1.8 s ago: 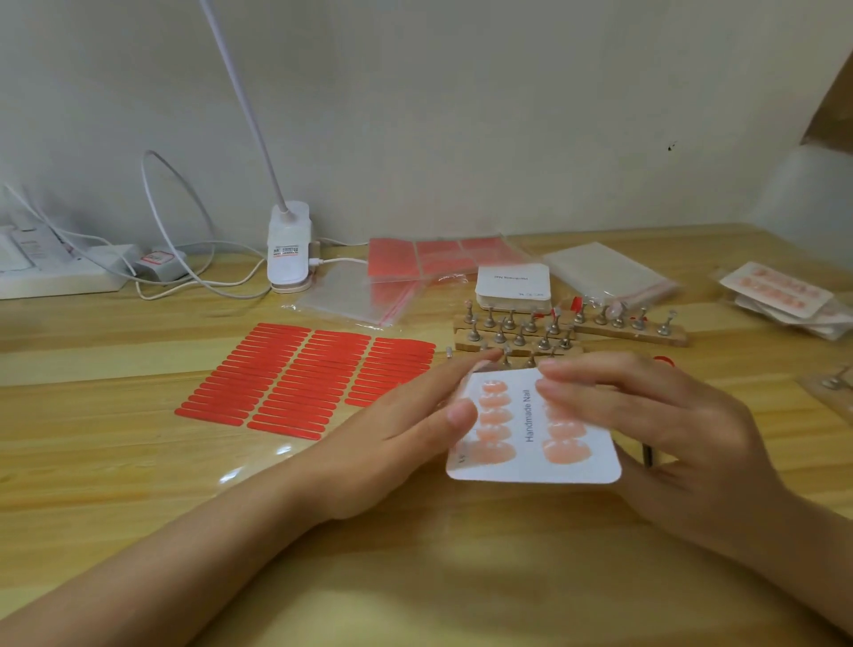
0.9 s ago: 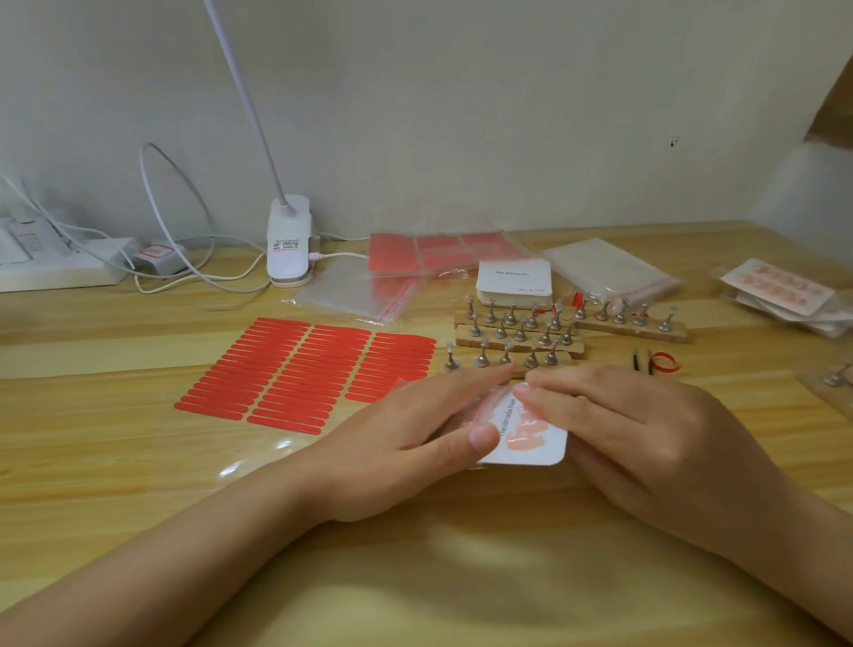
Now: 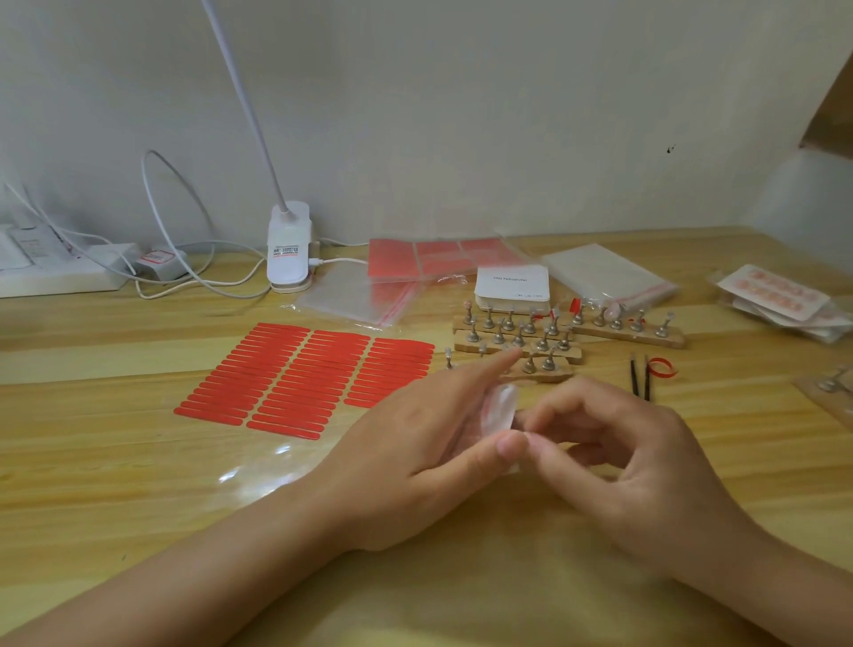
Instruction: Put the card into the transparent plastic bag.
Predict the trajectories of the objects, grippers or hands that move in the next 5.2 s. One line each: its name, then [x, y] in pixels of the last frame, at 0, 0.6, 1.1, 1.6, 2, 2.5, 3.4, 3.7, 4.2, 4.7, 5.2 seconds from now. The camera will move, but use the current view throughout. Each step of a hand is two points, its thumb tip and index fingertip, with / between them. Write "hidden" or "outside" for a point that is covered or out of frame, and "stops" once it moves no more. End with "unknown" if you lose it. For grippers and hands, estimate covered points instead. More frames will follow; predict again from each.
white card with pink press-on nails: [488, 419] [487, 393] [507, 381] [499, 387] [494, 397] [479, 398] [555, 441] [568, 445] [568, 437] [568, 433] [572, 420]
transparent plastic bag: [493, 416] [502, 395] [524, 385] [514, 387] [516, 399] [503, 402] [590, 442] [603, 440] [600, 433] [602, 431] [605, 422]
left hand: [542, 448]/[553, 346] [450, 314]/[433, 264] [467, 372]/[489, 366] [456, 372]/[483, 371] [463, 382]/[494, 378] [468, 374]/[494, 379] [432, 360]/[440, 344] [462, 392]/[473, 358] [453, 388]/[453, 381] [461, 362]/[457, 362] [466, 367]/[461, 356]
right hand: [508, 446]/[518, 449] [566, 401]/[561, 394] [598, 383]/[605, 392] [581, 386]/[563, 354] [560, 408]/[571, 376] [545, 414]/[593, 407] [642, 435]/[580, 427] [617, 399]/[595, 426] [611, 401]/[620, 419] [616, 397]/[604, 426] [622, 385]/[602, 400]

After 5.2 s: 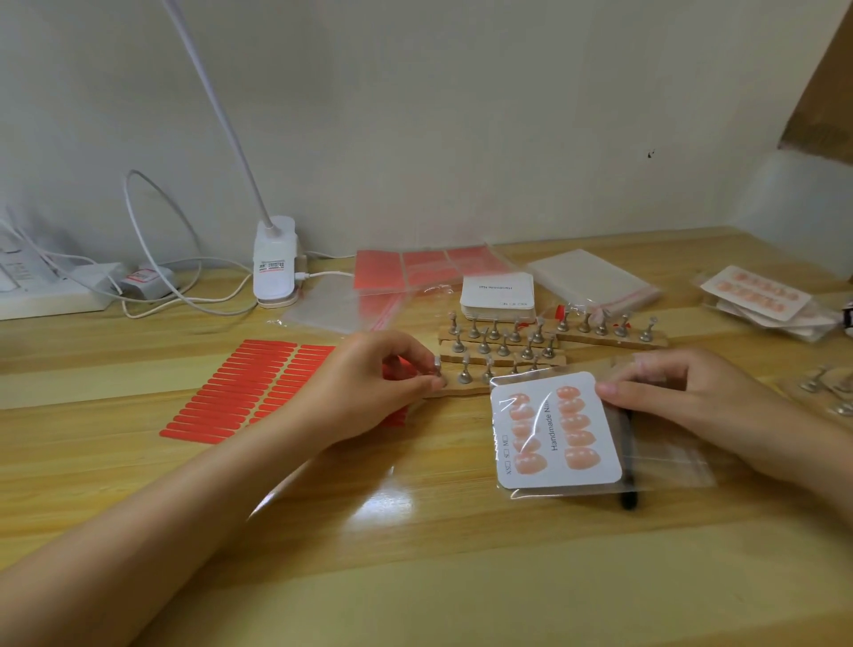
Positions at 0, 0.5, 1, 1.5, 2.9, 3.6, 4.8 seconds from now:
white card with pink press-on nails: [554, 430] [542, 418] [519, 423] [501, 374] [450, 417] stops
transparent plastic bag: [586, 431] [576, 419] [550, 426] [513, 376] [456, 432] [456, 432] [469, 436]
thin translucent seal backing strip: hidden hidden hidden hidden [470, 511] [472, 506] [574, 416]
left hand: [450, 379]/[444, 367] [449, 387]/[445, 369] [441, 380]/[444, 356] [445, 379]/[437, 290] [460, 483]/[477, 438] [459, 484]/[475, 438] [454, 485]/[494, 432]
right hand: [601, 393]/[583, 408] [601, 375]/[569, 384] [586, 399]/[563, 426] [556, 380]/[543, 393] [467, 517]/[466, 513] [463, 517]/[470, 519] [626, 404]/[589, 400]

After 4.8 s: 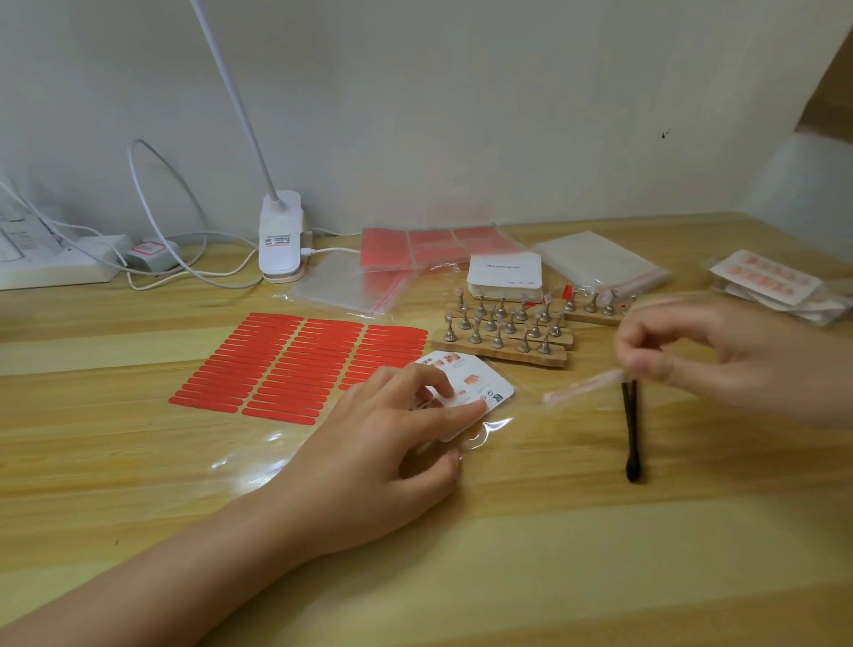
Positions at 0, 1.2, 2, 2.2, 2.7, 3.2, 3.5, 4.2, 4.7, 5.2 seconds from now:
white card with pink press-on nails: [461, 390] [459, 391] [449, 382] [445, 366] [477, 376] [476, 379] [476, 374] [474, 370] [481, 366] [481, 352]
transparent plastic bag: [476, 408] [479, 407] [456, 400] [445, 372] [477, 383] [476, 382] [476, 383] [473, 370] [480, 366] [479, 352]
thin translucent seal backing strip: [584, 387] [664, 323] hidden hidden hidden hidden hidden hidden hidden hidden
left hand: [461, 454]/[501, 405] [443, 451]/[482, 423] [442, 422]/[450, 420] [422, 379]/[414, 368] [450, 386]/[440, 331] [456, 396]/[464, 351] [451, 420]/[462, 365] [443, 408]/[466, 391] [455, 412]/[478, 388] [462, 411]/[463, 416]
right hand: [638, 373]/[598, 373] [671, 323]/[656, 312] [630, 333]/[592, 321] [566, 392]/[533, 349] [532, 390]/[496, 373] [538, 396]/[507, 380] [530, 412]/[510, 366] [533, 415]/[505, 375] [526, 402]/[504, 377] [523, 396]/[498, 385]

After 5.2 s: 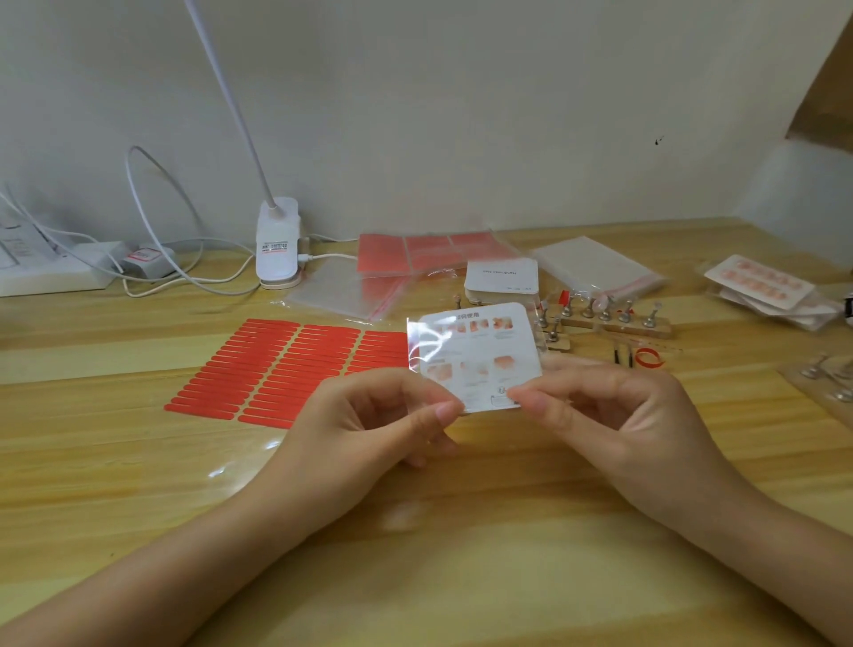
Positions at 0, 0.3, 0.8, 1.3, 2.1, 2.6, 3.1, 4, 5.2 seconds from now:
white card with pink press-on nails: [480, 359] [480, 360] [482, 366] [481, 376] [495, 385] [493, 393] [490, 391] [484, 383] [501, 399]
transparent plastic bag: [477, 359] [479, 360] [480, 366] [480, 376] [494, 385] [492, 393] [489, 391] [484, 383] [502, 399]
left hand: [461, 418]/[462, 423] [464, 422]/[462, 431] [479, 432]/[464, 405] [459, 406]/[440, 439] [485, 415]/[431, 364] [456, 412]/[476, 367] [460, 405]/[471, 375] [447, 409]/[466, 357] [451, 417]/[478, 372]
right hand: [522, 403]/[497, 392] [525, 410]/[499, 404] [536, 400]/[507, 401] [526, 396]/[508, 363] [552, 368]/[535, 382] [551, 372]/[534, 395] [548, 364]/[544, 397] [519, 366]/[538, 386] [547, 387]/[492, 416]

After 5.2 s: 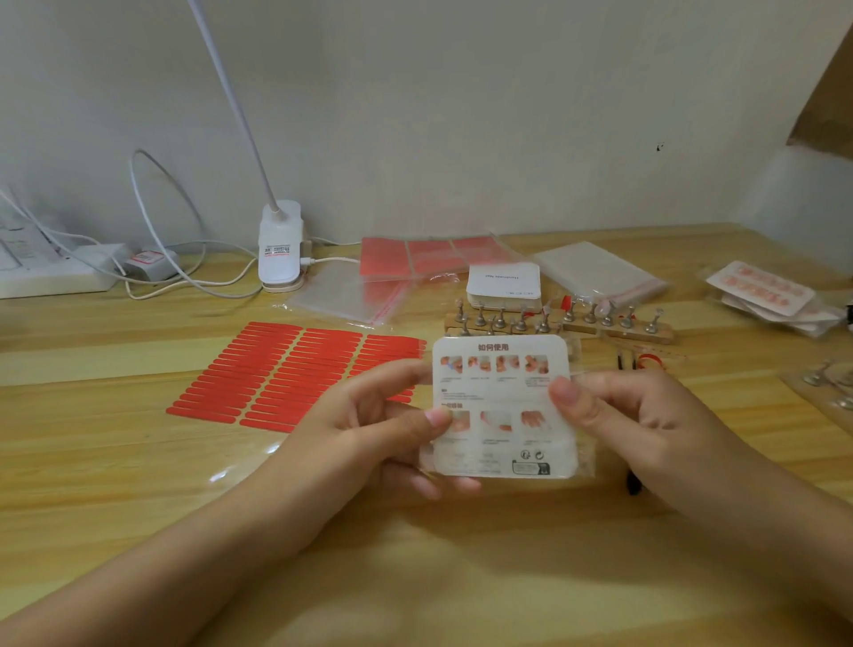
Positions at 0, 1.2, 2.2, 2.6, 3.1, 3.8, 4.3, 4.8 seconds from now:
white card with pink press-on nails: [504, 406] [503, 414] [483, 363] [512, 359] [509, 347] [537, 330] [490, 372] [574, 317]
transparent plastic bag: [505, 406] [506, 414] [483, 363] [512, 359] [509, 347] [537, 330] [490, 372] [574, 317]
left hand: [454, 423]/[481, 378] [455, 413]/[510, 413] [426, 379]/[468, 363] [450, 371]/[488, 385] [448, 404]/[484, 418] [406, 369]/[426, 321] [467, 397]/[485, 364] [447, 390]/[461, 338]
right hand: [551, 393]/[495, 422] [540, 358]/[493, 425] [546, 372]/[541, 360] [552, 359]/[549, 389] [557, 351]/[548, 383] [555, 344]/[563, 372] [507, 415]/[479, 390] [592, 319]/[576, 342]

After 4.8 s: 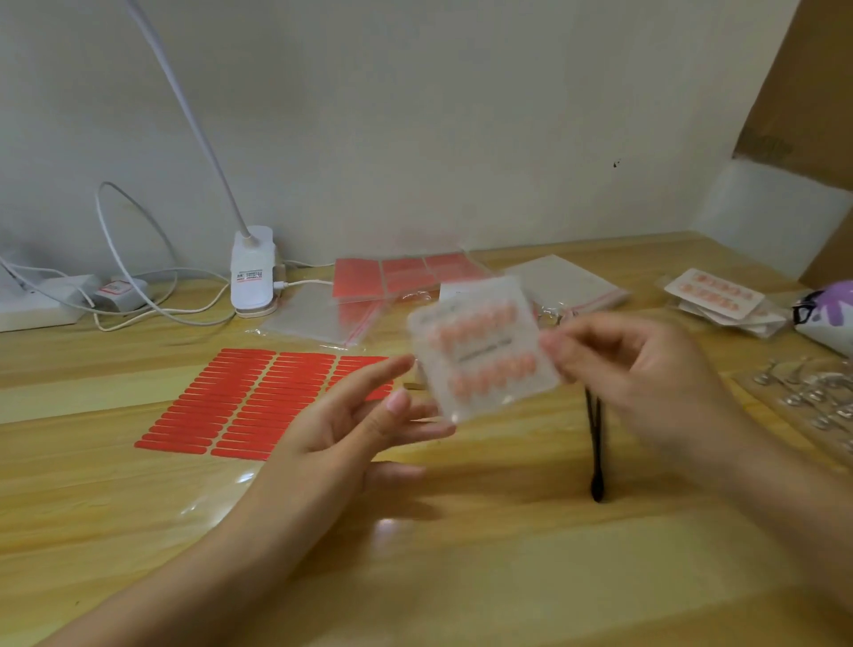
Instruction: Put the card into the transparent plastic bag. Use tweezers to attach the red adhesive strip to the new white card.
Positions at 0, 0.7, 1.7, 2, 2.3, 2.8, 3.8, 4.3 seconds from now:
white card with pink press-on nails: [484, 348] [727, 288] [696, 281] stops
transparent plastic bag: [484, 348] [727, 288] [696, 281] stops
blank white nail card: [462, 287] [462, 287] [462, 287] [460, 292] [462, 291] [462, 295] [453, 287] [408, 295]
left hand: [406, 411]/[424, 357] [381, 408]/[410, 374] [373, 405]/[407, 381] [375, 405]/[407, 380] [377, 408]/[407, 380] [383, 413]/[410, 381] [379, 411]/[406, 382] [377, 396]/[408, 377]
right hand: [541, 336]/[531, 357] [763, 286]/[774, 276] [474, 304]/[470, 283] [475, 311]/[472, 291] [478, 308]/[472, 290] [475, 316]/[469, 293] [461, 304]/[463, 292] [476, 285]/[466, 283]

